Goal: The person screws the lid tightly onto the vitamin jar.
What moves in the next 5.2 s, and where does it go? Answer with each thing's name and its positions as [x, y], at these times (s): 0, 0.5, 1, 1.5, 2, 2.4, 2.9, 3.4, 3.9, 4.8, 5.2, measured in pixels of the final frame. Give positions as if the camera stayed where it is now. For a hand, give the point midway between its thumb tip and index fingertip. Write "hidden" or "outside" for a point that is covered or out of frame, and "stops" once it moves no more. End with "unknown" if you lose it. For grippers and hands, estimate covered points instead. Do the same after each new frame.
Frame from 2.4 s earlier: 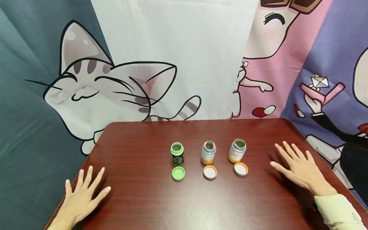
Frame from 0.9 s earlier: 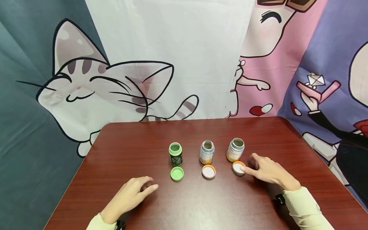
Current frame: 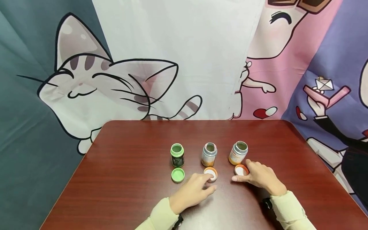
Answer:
gray jar lid with orange and white inside: [241, 171] [241, 169] [241, 171] [245, 174] [247, 173] [248, 173] [250, 172] [254, 162] [258, 155] [251, 147] [246, 146]
left hand: [215, 186] [239, 169] [235, 155] [238, 148] [242, 147] [241, 149] [242, 151] stops
right hand: [240, 174] [242, 172] [241, 174] [245, 176] [248, 177] [247, 176] [249, 175] [249, 162] [254, 158] [251, 153] [245, 149]

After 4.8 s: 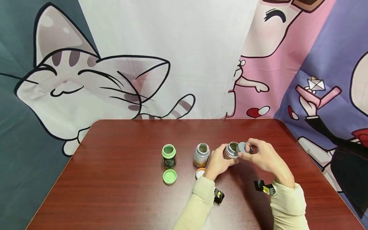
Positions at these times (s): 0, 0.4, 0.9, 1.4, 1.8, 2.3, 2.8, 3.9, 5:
gray jar lid with orange and white inside: [244, 148] [239, 147] [236, 146] stops
right hand: [244, 154] [238, 150] [233, 149] [233, 149] [233, 149] [232, 146] [231, 147] [231, 147] [235, 147]

